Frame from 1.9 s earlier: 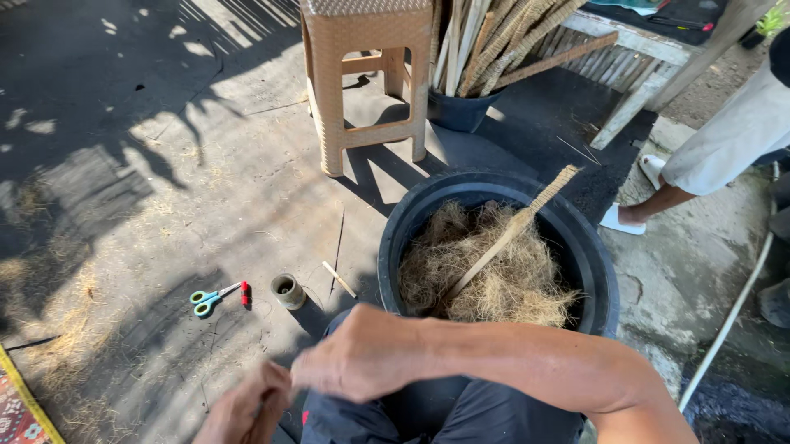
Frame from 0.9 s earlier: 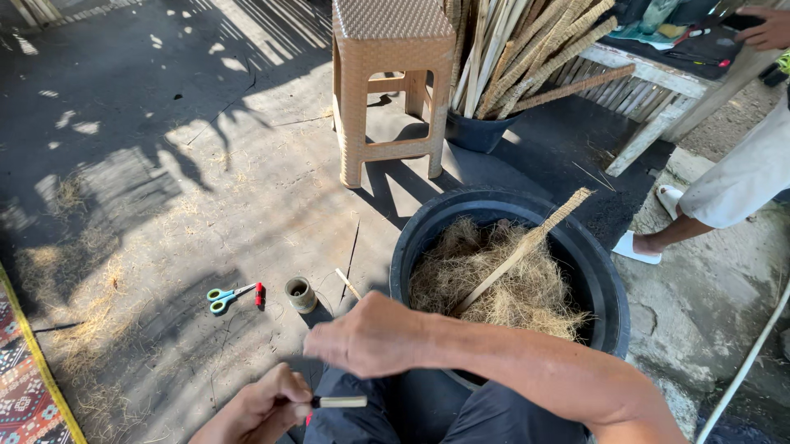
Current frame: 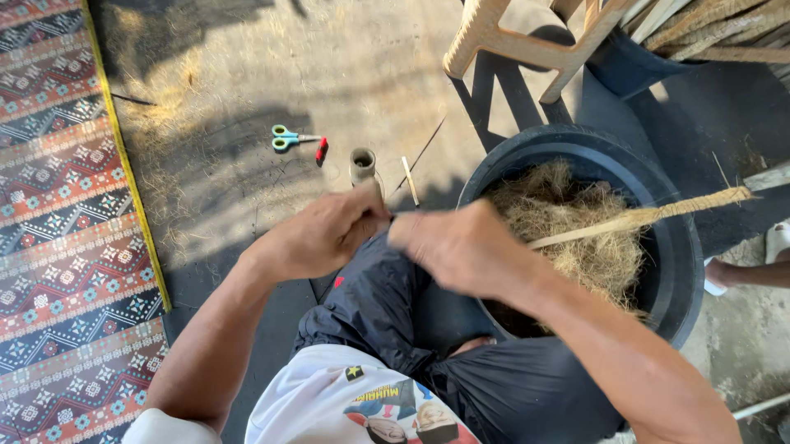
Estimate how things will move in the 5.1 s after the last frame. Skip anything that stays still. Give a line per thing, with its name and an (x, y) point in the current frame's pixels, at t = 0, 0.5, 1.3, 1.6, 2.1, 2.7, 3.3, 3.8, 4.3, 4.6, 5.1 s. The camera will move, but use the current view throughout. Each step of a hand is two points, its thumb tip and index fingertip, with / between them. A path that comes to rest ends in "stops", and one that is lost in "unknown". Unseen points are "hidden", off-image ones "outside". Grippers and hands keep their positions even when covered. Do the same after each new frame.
short bamboo stick with black thread winding: (398, 259) (415, 250) (402, 218) (396, 236) (376, 318) (360, 282) (365, 255) (375, 322) (345, 203) (388, 281) (390, 270)
left hand: (382, 224)/(380, 218) (383, 244)/(379, 236) (374, 231)/(372, 225) (363, 246)/(363, 240) (346, 309)/(345, 303) (333, 300)/(332, 292) (334, 282)/(332, 275) (343, 307)/(340, 303) (324, 230)/(318, 225) (361, 280)/(362, 274) (365, 269)/(370, 249)
right hand: (408, 239)/(399, 232) (404, 233)/(395, 225) (400, 269)/(392, 262) (400, 264)/(399, 261) (384, 304)/(376, 298) (367, 322)/(363, 318) (378, 322)/(372, 311) (372, 278)/(374, 269) (381, 291)/(382, 282) (400, 247)/(402, 238) (386, 262)/(382, 248)

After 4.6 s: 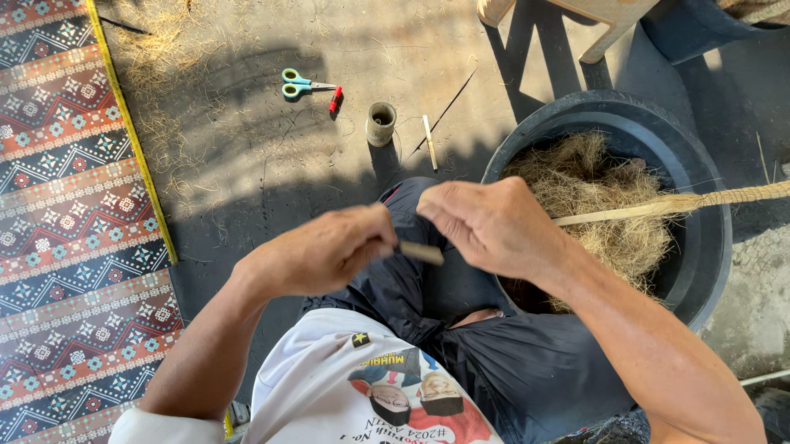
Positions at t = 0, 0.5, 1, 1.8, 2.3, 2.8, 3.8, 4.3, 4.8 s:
short bamboo stick with black thread winding: (410, 249) (415, 240) (406, 157) (311, 88) (432, 247) (390, 116) (438, 224) (422, 180) (434, 252)
left hand: (380, 246)/(383, 240) (388, 236)/(395, 215) (388, 176)/(402, 158) (300, 112)/(315, 98) (413, 249)/(419, 236) (367, 141)/(365, 125) (402, 222)/(406, 211) (388, 195)/(395, 184) (404, 238)/(410, 230)
right hand: (428, 215)/(430, 206) (411, 231)/(408, 214) (415, 221)/(422, 207) (442, 212)/(445, 204) (481, 179)/(481, 158) (418, 258)/(427, 252) (441, 223)/(436, 208) (424, 236)/(426, 220) (435, 204)/(434, 192)

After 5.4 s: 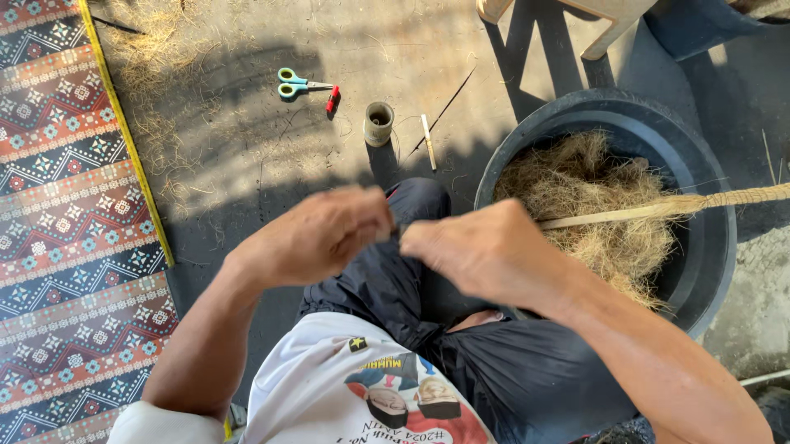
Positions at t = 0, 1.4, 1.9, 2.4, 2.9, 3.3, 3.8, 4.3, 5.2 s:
short bamboo stick with black thread winding: hidden (426, 259) (423, 215) (420, 238) (416, 262) (403, 219) (413, 290) (409, 239) (397, 278)
left hand: (378, 230)/(384, 224) (389, 246)/(391, 239) (385, 223)/(388, 218) (379, 250)/(381, 244) (383, 255)/(388, 246) (370, 238)/(370, 229) (382, 274)/(382, 265) (373, 252)/(375, 244) (367, 275)/(365, 266)
right hand: (425, 254)/(421, 245) (431, 228)/(425, 215) (424, 253)/(412, 242) (420, 269)/(414, 261) (421, 270)/(417, 262) (402, 281)/(403, 270) (411, 252)/(414, 242) (409, 284)/(405, 274) (411, 296)/(400, 281)

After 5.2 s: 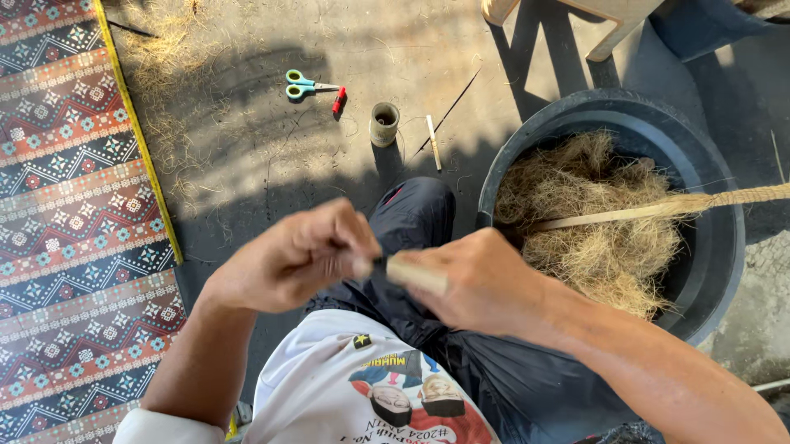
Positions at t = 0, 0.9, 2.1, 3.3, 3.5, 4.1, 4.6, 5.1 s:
short bamboo stick with black thread winding: (401, 271) hidden (428, 256) (427, 226) (427, 221) (408, 262) (410, 259) (406, 225)
left hand: (371, 268)/(369, 259) (377, 248)/(382, 243) (390, 247)/(391, 240) (394, 228)/(405, 215) (387, 226)/(394, 215) (374, 245)/(384, 238) (376, 254)/(378, 245) (370, 236)/(374, 227)
right hand: (414, 289)/(404, 274) (406, 264)/(406, 254) (432, 215)/(428, 205) (435, 242)/(425, 231) (422, 238)/(415, 225) (411, 252)/(411, 243) (411, 268)/(404, 246) (395, 280)/(406, 267)

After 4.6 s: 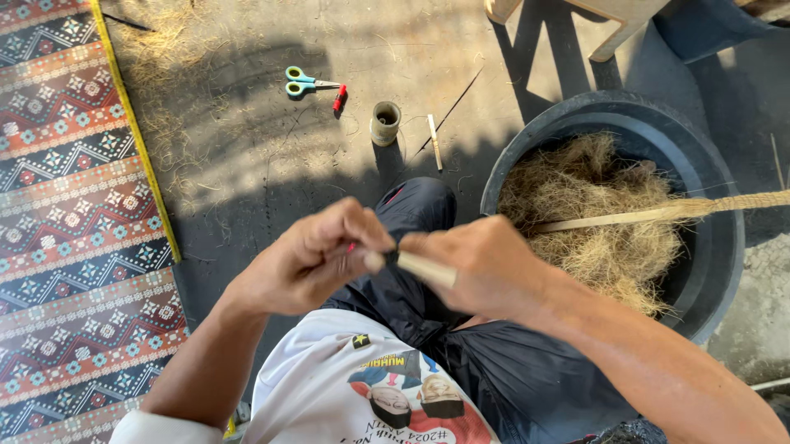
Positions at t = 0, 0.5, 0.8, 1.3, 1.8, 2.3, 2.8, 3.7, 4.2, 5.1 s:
short bamboo stick with black thread winding: (412, 264) (408, 229) (413, 235) (412, 283) (405, 255) (408, 228) (405, 283) (399, 231) (405, 292) (403, 229)
left hand: (377, 259)/(380, 250) (372, 239)/(376, 231) (375, 247)/(377, 241) (377, 270)/(380, 264) (373, 252)/(373, 245) (372, 242)/(376, 232) (375, 266)/(377, 259) (361, 243)/(365, 232) (373, 274)/(374, 268) (368, 244)/(372, 235)
right hand: (412, 273)/(406, 251) (397, 285)/(408, 272) (402, 284)/(411, 274) (417, 267)/(412, 254) (412, 274)/(401, 258) (409, 277)/(407, 269) (405, 260)/(410, 253) (402, 284)/(402, 278) (411, 264)/(419, 257) (406, 287)/(404, 281)

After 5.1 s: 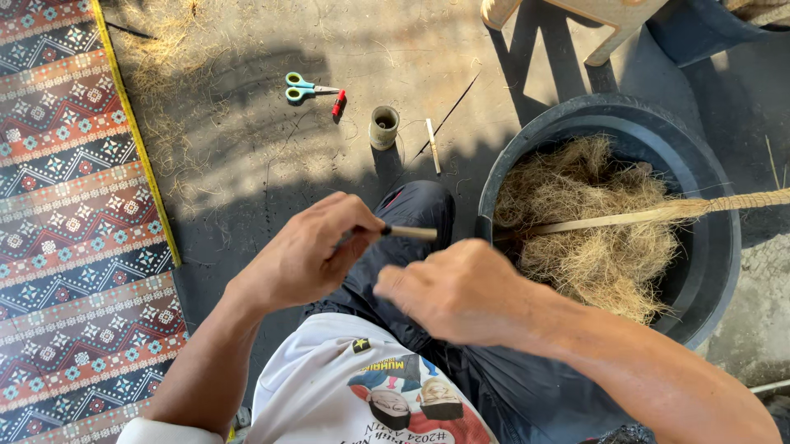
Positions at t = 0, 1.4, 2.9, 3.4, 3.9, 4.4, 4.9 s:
short bamboo stick with black thread winding: (401, 231) (401, 231) hidden (414, 286) (410, 219) (412, 243) (413, 269)
left hand: (366, 246)/(370, 237) (367, 248)/(367, 238) (376, 275)/(378, 267) (381, 274)/(381, 266) (375, 233)/(375, 222) (381, 242)/(383, 230) (381, 260)/(379, 254)
right hand: (404, 288)/(402, 282) (392, 292)/(405, 279) (408, 281)/(410, 276) (404, 261)/(410, 252) (406, 278)/(404, 272) (410, 257)/(410, 251) (406, 249)/(409, 236)

